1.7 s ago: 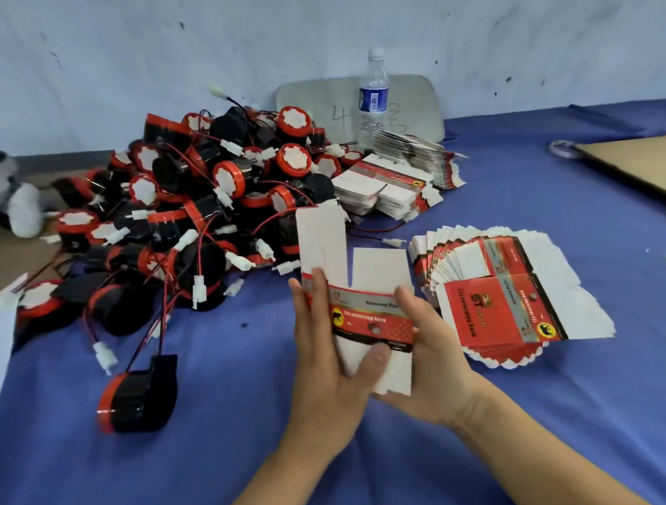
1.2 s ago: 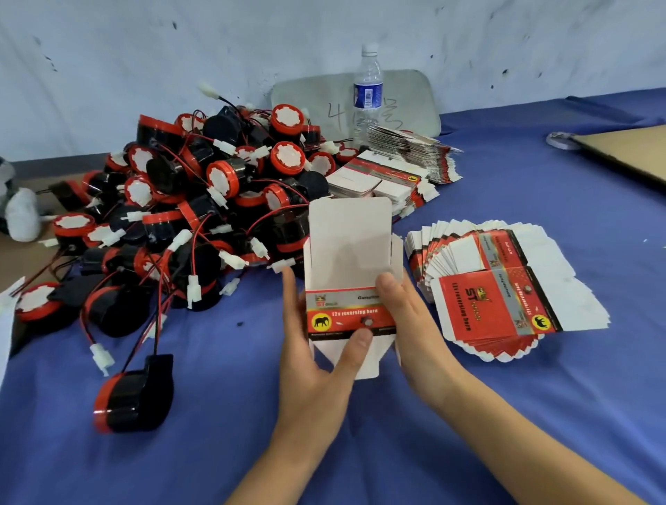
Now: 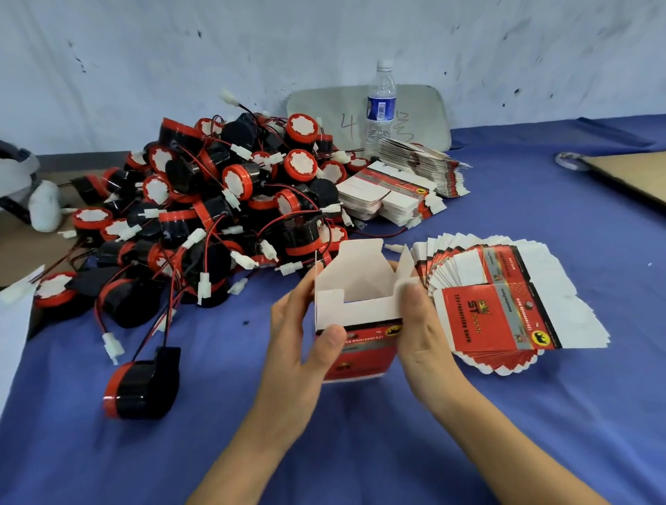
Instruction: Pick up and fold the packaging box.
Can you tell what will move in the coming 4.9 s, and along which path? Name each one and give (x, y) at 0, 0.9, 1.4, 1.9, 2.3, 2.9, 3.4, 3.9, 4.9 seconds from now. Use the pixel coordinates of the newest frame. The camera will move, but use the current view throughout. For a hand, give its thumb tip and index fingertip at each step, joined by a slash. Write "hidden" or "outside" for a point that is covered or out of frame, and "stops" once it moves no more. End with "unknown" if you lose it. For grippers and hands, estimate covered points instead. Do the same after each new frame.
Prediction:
red and white packaging box: (359, 318) (343, 343) (343, 349) (343, 354) (348, 358) (360, 370) (363, 377) (379, 311) (356, 319)
left hand: (343, 326)/(325, 269) (312, 309)/(312, 251) (298, 311)/(308, 273) (312, 324)/(319, 272) (312, 315)/(341, 313) (313, 310)/(341, 326) (323, 319)/(333, 304) (334, 315)/(367, 307) (325, 311)/(334, 294)
right hand: (402, 281)/(356, 273) (365, 295)/(349, 255) (361, 302)/(355, 265) (358, 308)/(342, 294) (371, 293)/(342, 319) (362, 325)/(334, 297) (359, 367)/(318, 293) (432, 280)/(376, 233) (376, 302)/(391, 293)

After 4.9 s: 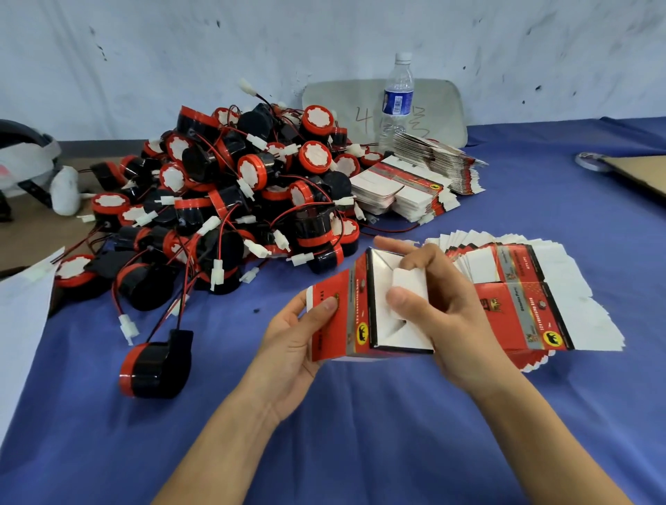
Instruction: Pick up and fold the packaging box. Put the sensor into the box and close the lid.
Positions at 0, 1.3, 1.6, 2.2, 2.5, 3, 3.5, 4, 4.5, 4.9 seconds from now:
red and white packaging box: (366, 310) (375, 319) (372, 316) (369, 308) (353, 306) (351, 270) (369, 262) (365, 289) (381, 281) (386, 285)
red and black wired sensor: (313, 226) (313, 226) (313, 226) (313, 226) (313, 226) (313, 226) (313, 226) (314, 239) (230, 259) (308, 256)
left hand: (336, 302)/(344, 286) (348, 308)/(356, 289) (341, 308)/(355, 291) (336, 299)/(346, 279) (264, 258)/(330, 247) (315, 297)/(314, 265) (318, 265)/(310, 220) (337, 250)/(305, 216) (212, 251)/(206, 239) (304, 254)/(315, 235)
right hand: (389, 293)/(404, 285) (402, 314)/(373, 247) (393, 317)/(369, 238) (401, 256)/(371, 218) (369, 285)/(342, 293) (387, 276)/(373, 278) (350, 301)/(388, 225) (363, 302)/(386, 308) (412, 301)/(398, 306) (401, 271)/(396, 239)

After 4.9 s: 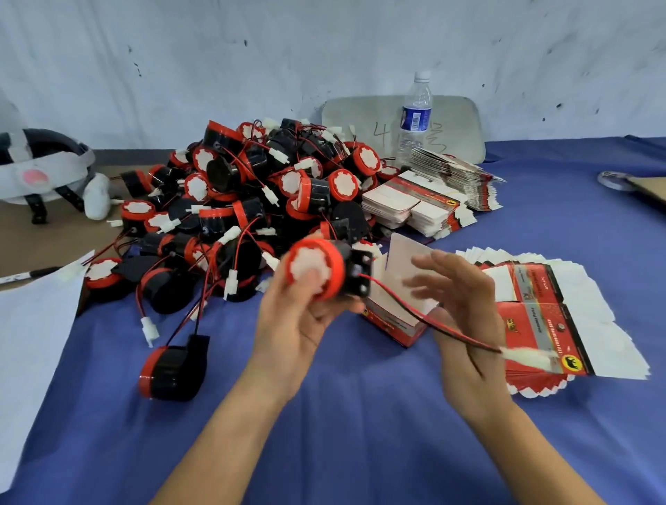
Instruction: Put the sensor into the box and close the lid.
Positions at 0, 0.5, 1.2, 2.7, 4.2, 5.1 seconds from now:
red and white packaging box: (401, 300) (402, 322) (414, 317) (408, 330) (397, 335) (391, 323)
red and black wired sensor: (325, 269) (403, 287) (408, 283) (414, 323) (402, 339) (380, 335)
left hand: (321, 266)/(332, 248) (376, 313)/(377, 286) (408, 344)/(411, 299) (435, 366)/(378, 273) (446, 366)/(394, 321) (411, 345)/(382, 349)
right hand: (416, 287)/(411, 255) (439, 278)/(421, 267) (446, 283)/(434, 278) (463, 281)/(444, 283) (395, 317)/(392, 320) (427, 280)/(430, 283)

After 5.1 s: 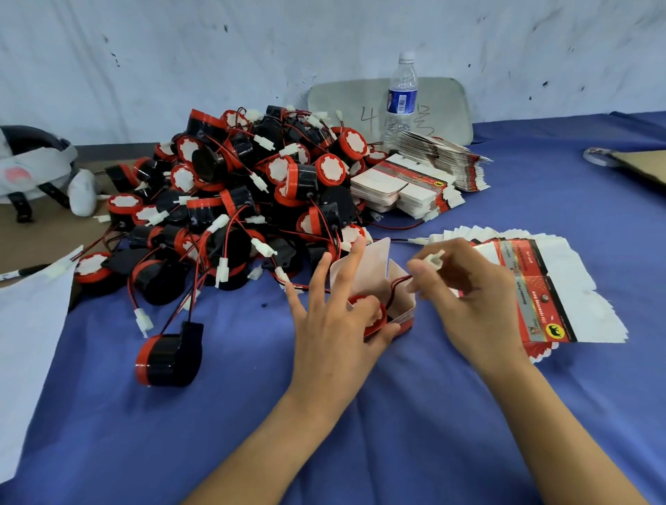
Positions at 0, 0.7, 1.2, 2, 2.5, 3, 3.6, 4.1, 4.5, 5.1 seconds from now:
red and white packaging box: (381, 302) (378, 305) (378, 302) (381, 301) (376, 293) (378, 290) (374, 283) (371, 291) (372, 301) (372, 314)
left hand: (401, 323)/(373, 328) (403, 318)/(380, 321) (402, 316)/(378, 323) (401, 311)/(377, 318) (385, 310)/(371, 317) (391, 313)/(374, 315) (385, 312)/(375, 305) (399, 315)/(377, 280) (376, 294)/(363, 244) (358, 298)/(375, 282)
right hand: (412, 256)/(415, 260) (391, 278)/(401, 278) (397, 295)/(398, 295) (410, 274)/(399, 288) (404, 325)/(403, 321) (398, 312)/(389, 293) (384, 291)/(372, 281) (397, 283)/(390, 286) (395, 259)/(377, 253) (381, 282)/(372, 280)

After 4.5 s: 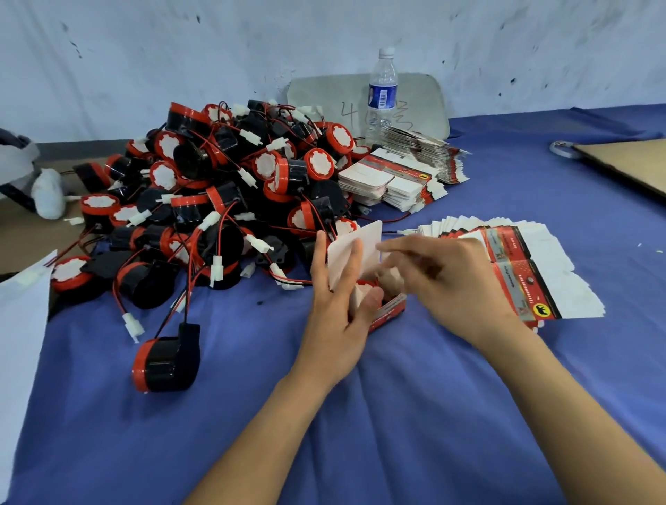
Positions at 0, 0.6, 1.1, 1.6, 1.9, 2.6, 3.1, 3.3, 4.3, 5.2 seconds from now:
red and white packaging box: (373, 292) (370, 305) (368, 304) (375, 318) (374, 324) (395, 301) (392, 305) (382, 305) (368, 311) (390, 316)
red and black wired sensor: (375, 295) (374, 305) (372, 312) (373, 324) (372, 325) hidden hidden hidden hidden hidden
left hand: (376, 284)/(361, 236) (355, 290)/(371, 274) (361, 284)/(336, 220) (364, 295)/(374, 280) (369, 294)/(377, 292) (390, 309)/(398, 295) (382, 300)/(386, 297) (385, 300)/(361, 298) (354, 316)/(350, 259) (343, 312)/(373, 287)
right hand: (395, 249)/(376, 245) (380, 273)/(370, 271) (375, 292)/(377, 238) (368, 304)/(361, 282) (372, 293)/(357, 287) (391, 268)/(387, 242) (385, 278)/(370, 251) (373, 287)/(357, 263) (353, 320)/(344, 278) (375, 346)/(381, 293)

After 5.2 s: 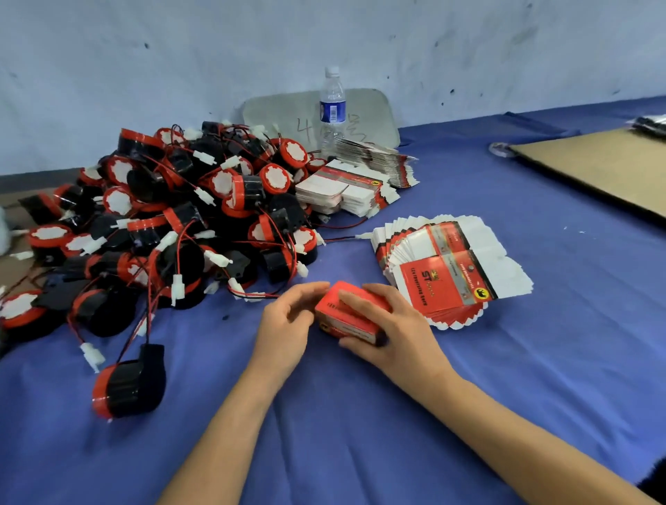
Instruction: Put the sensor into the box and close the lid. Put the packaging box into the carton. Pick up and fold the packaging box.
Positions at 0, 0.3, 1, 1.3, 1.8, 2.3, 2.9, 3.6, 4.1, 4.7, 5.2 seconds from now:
red and white packaging box: (351, 313) (537, 342) hidden hidden hidden hidden hidden hidden hidden hidden hidden
red and white packaging box: (458, 274) (458, 274) (458, 274) (449, 273) (448, 248) (475, 180) (342, 295) (328, 295) (331, 284) (321, 280) (340, 281)
left hand: (307, 315)/(333, 287) (322, 313)/(349, 290) (325, 323)/(357, 310) (327, 321)/(357, 309) (334, 317)/(357, 309) (332, 290)/(327, 259) (313, 281)/(339, 276) (338, 283)/(301, 264) (329, 280)/(291, 251) (302, 271)/(287, 243) (278, 253)/(301, 237)
right hand: (340, 343)/(341, 292) (543, 331)/(546, 313) (528, 321)/(513, 260) (477, 284)/(440, 251) (454, 252)/(427, 230) (499, 195)/(490, 163) (381, 273)/(375, 243) (333, 293)/(314, 278) (357, 274)/(337, 265) (365, 285)/(349, 235) (336, 301)/(343, 251)

